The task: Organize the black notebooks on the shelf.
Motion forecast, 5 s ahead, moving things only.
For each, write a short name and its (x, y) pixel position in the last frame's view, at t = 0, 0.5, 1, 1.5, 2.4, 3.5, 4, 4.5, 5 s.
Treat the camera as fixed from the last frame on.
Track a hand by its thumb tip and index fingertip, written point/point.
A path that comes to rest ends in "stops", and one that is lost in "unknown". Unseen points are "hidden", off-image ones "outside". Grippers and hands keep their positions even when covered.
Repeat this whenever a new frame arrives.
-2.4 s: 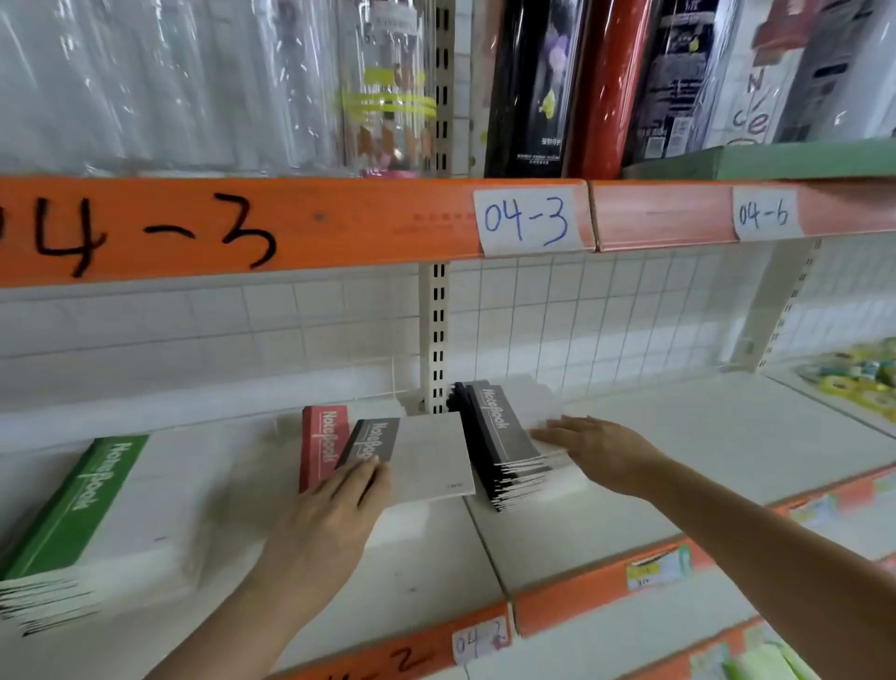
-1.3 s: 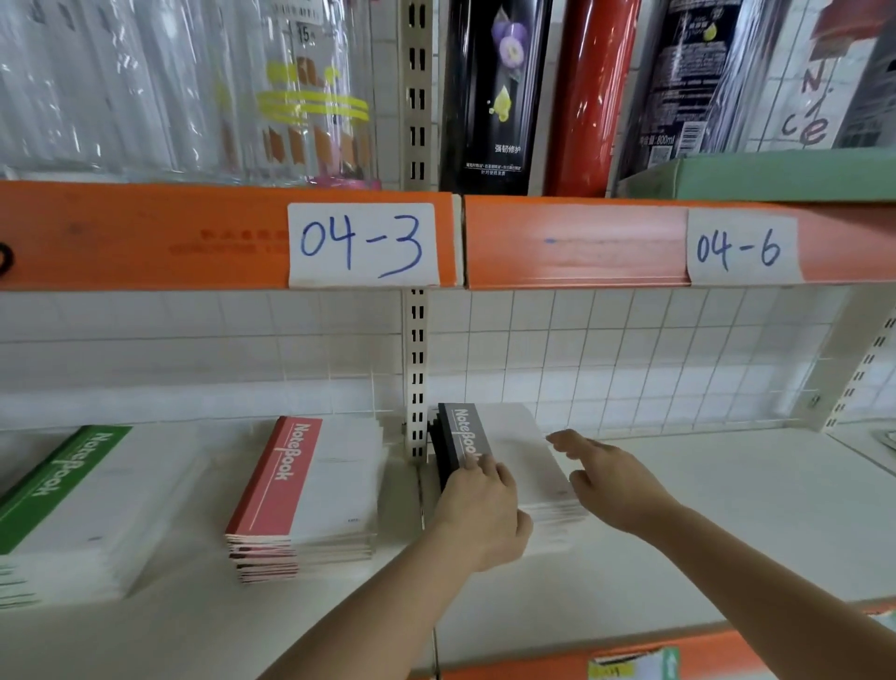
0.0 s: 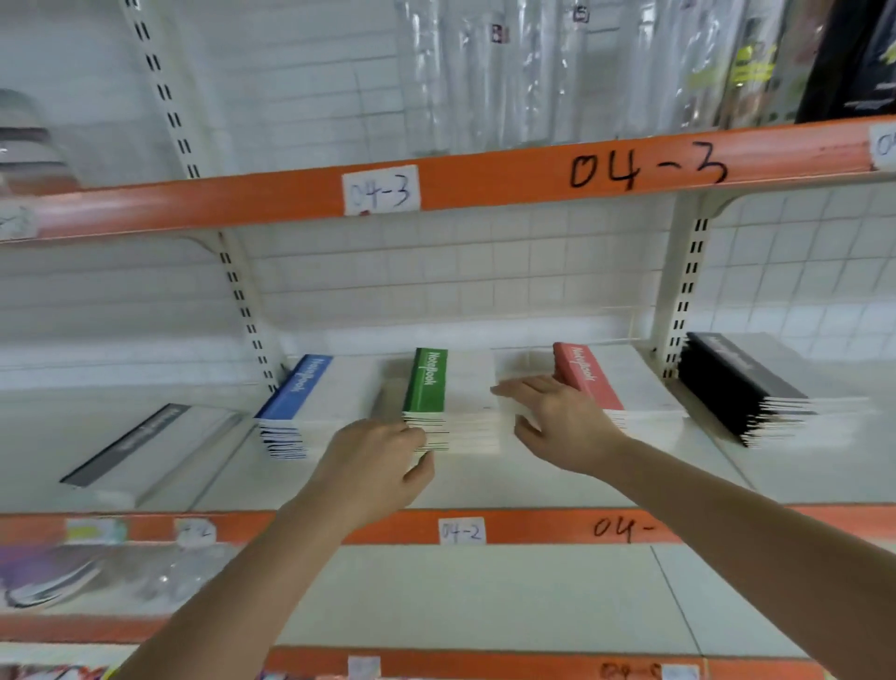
black-and-white notebook: (151, 449) (151, 449) (151, 449) (151, 449) (156, 439) (185, 416) (204, 395) (344, 397) (509, 408)
black-and-white notebook: hidden hidden hidden hidden hidden (173, 434) (174, 400) (306, 402) (439, 408)
left hand: (427, 453)/(412, 464) (199, 518)/(200, 522) (86, 524)/(99, 499) outside/(31, 497) (25, 490)/(42, 494) (78, 474)/(111, 437) (93, 421)/(131, 403) (238, 428)/(277, 415) (391, 430)/(423, 414)
right hand: (521, 419)/(497, 387) (306, 473)/(285, 429) (198, 471)/(181, 434) (86, 508)/(131, 447) (161, 456)/(152, 455) (189, 443)/(174, 409) (212, 422)/(207, 396) (385, 433)/(355, 397) (567, 459)/(539, 409)

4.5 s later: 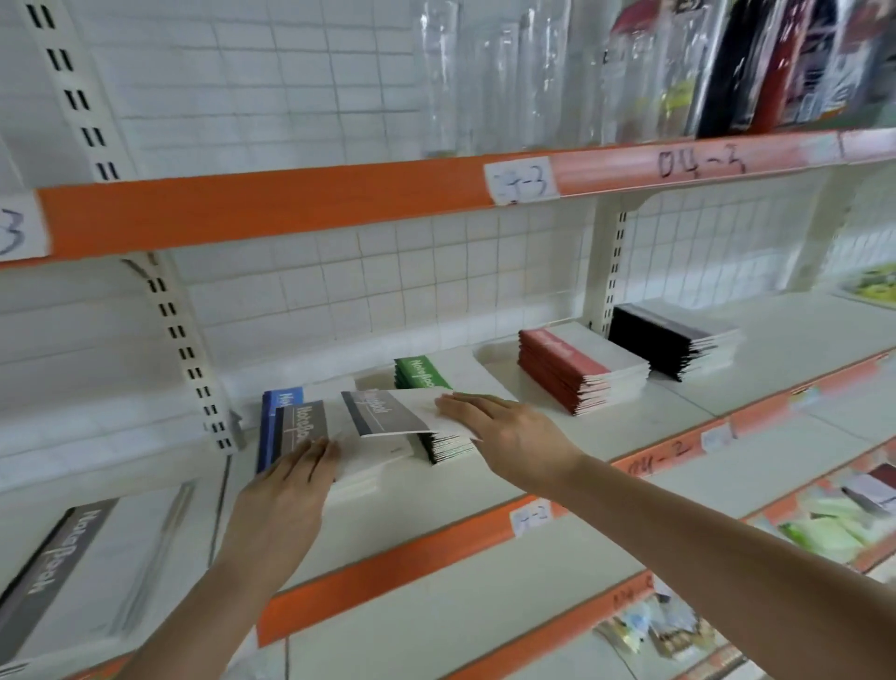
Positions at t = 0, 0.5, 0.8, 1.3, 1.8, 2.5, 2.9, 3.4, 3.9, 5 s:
black-and-white notebook: (406, 412) (563, 383) (616, 354) (693, 316) (684, 317) hidden hidden hidden hidden hidden
black-and-white notebook: (336, 435) (485, 402) (537, 367) (593, 340) (636, 337) (682, 323) (670, 316) stops
left hand: (303, 478)/(330, 454) (479, 429)/(492, 408) (536, 388)/(539, 375) (583, 357)/(598, 333) (638, 347)/(647, 331) (710, 335)/(689, 315) (720, 341)/(682, 339) (634, 360)/(622, 375) (478, 493)/(457, 508) (50, 647)/(46, 657)
right hand: (482, 432)/(443, 404) (630, 411)/(609, 374) (681, 386)/(659, 348) (759, 332)/(731, 307) (738, 316)/(699, 309) (762, 298)/(719, 288) (725, 303)/(692, 293) (657, 339)/(634, 322) (544, 416)/(513, 392) (117, 624)/(96, 570)

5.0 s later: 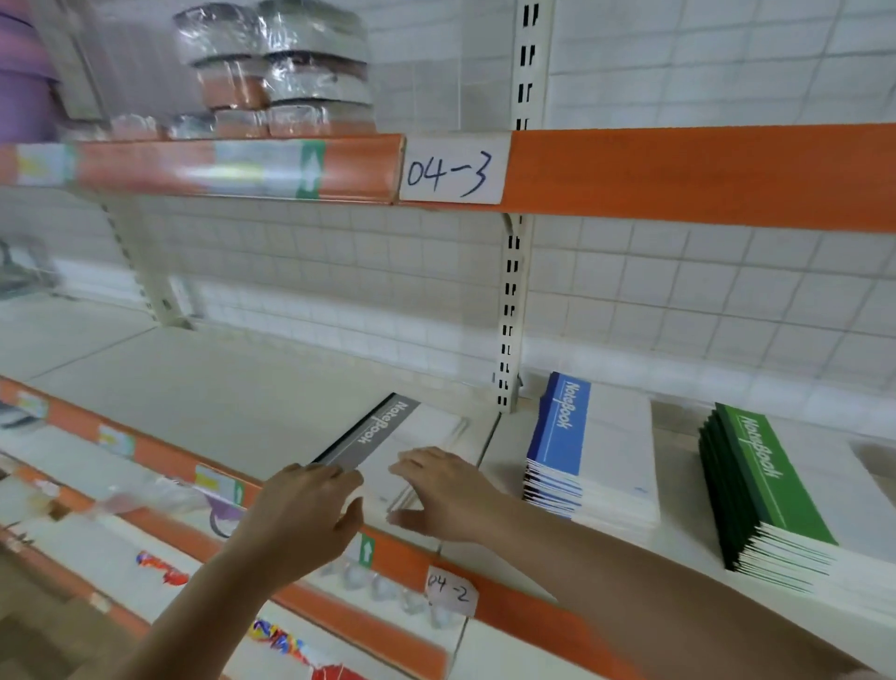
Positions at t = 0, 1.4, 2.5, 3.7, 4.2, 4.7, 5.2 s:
black-and-white notebook: (389, 443) (406, 465) (457, 440) outside outside outside outside
black-and-white notebook: hidden (372, 402) (391, 431) (735, 524) outside outside outside
left hand: (354, 501)/(350, 503) (314, 452)/(330, 447) (348, 451)/(378, 427) (692, 599)/(738, 575) outside outside outside
right hand: (389, 509)/(390, 456) (408, 487)/(402, 491) (478, 473)/(444, 423) outside outside outside outside

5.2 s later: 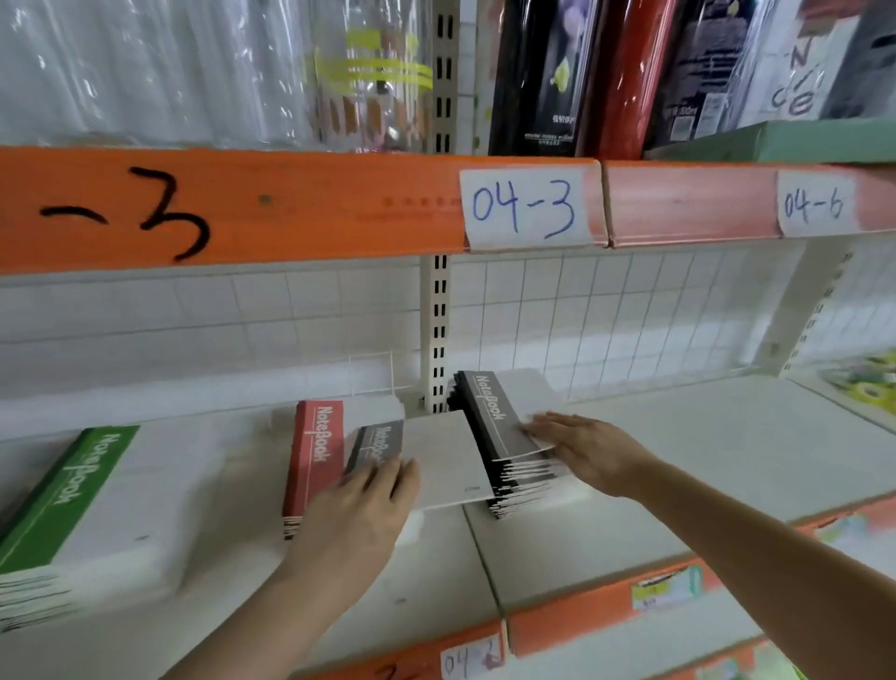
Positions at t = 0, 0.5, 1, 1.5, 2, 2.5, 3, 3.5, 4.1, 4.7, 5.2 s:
black-and-white notebook: (417, 460) (534, 419) (528, 414) (518, 402) stops
left hand: (362, 506)/(402, 466) (499, 492)/(521, 464) (561, 457)/(527, 406) (440, 469)/(423, 466) outside outside outside outside outside outside outside
right hand: (550, 443)/(523, 420) (614, 417)/(583, 389) (603, 423)/(571, 393) (511, 448)/(481, 410) (307, 540)/(280, 488) outside outside outside outside outside outside

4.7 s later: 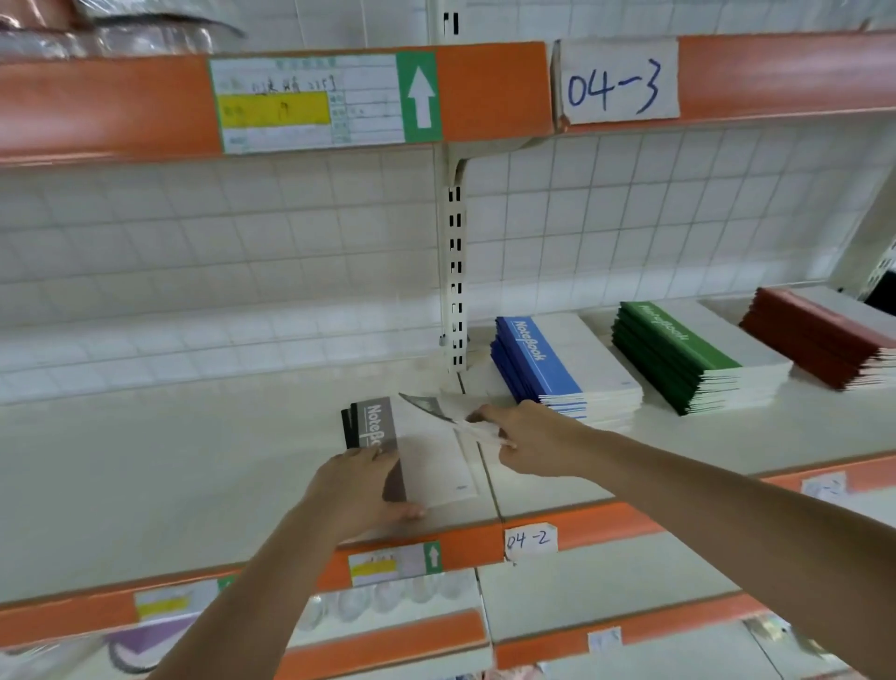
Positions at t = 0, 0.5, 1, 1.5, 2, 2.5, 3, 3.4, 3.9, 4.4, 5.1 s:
black-and-white notebook: (455, 418) (459, 405) (437, 433) (426, 442) (450, 408) (680, 393) outside outside outside outside hidden
black-and-white notebook: (410, 451) (406, 442) (393, 451) (376, 444) (380, 410) (562, 389) (822, 398) (895, 361) outside outside outside
left hand: (425, 506)/(406, 441) (410, 477)/(408, 452) (389, 473)/(390, 486) (391, 533)/(379, 510) (372, 453)/(383, 427) (536, 432)/(542, 402) (825, 439)/(788, 408) (870, 396)/(883, 366) outside outside outside
right hand: (506, 439)/(471, 416) (499, 417)/(481, 400) (467, 456)/(445, 427) (460, 463)/(428, 442) (521, 438)/(476, 396) (781, 416)/(722, 391) outside outside outside outside outside

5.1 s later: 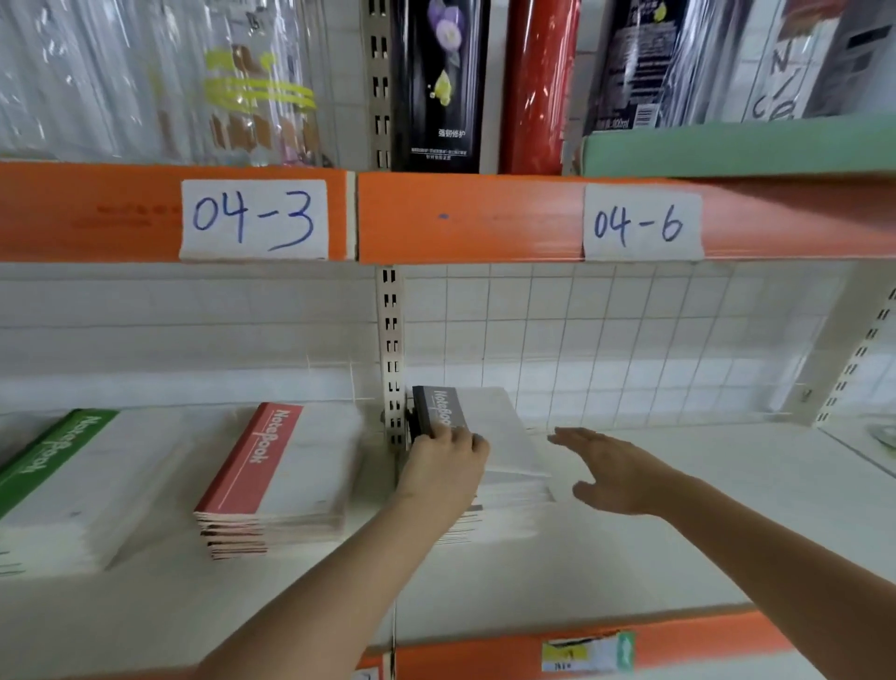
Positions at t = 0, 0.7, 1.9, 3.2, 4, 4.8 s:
left hand: (451, 464)/(465, 428) (501, 513)/(438, 416) (463, 409)/(456, 430) (470, 550)/(442, 509) (438, 533)/(410, 455) (466, 532)/(460, 450)
right hand: (571, 486)/(547, 429) (477, 424)/(495, 448) (481, 406)/(486, 451) (525, 546)/(527, 495) (514, 527)/(547, 451) (495, 522)/(493, 429)

